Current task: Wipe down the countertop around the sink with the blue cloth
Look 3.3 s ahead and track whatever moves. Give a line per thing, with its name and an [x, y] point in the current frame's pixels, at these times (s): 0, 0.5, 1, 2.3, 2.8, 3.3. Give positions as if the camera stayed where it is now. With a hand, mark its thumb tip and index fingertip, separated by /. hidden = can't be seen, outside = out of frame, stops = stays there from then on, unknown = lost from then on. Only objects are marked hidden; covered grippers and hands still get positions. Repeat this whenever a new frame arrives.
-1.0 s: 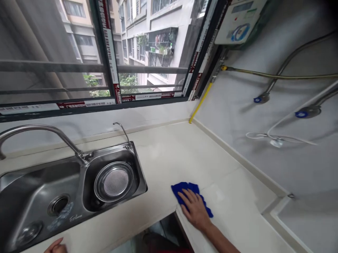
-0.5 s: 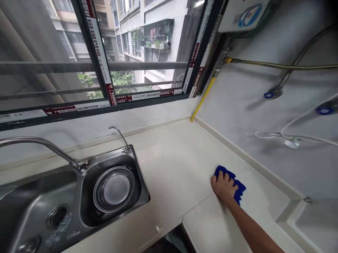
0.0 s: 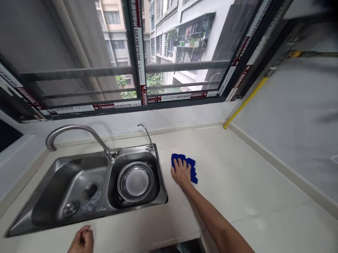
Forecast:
blue cloth: [184, 167] [179, 200] [217, 225] [113, 230] [181, 207] [171, 169]
right hand: [174, 168]/[175, 159] [173, 213]/[166, 202] [211, 234]/[203, 220] outside/[95, 249] [184, 226]/[170, 218] [167, 179]/[161, 172]

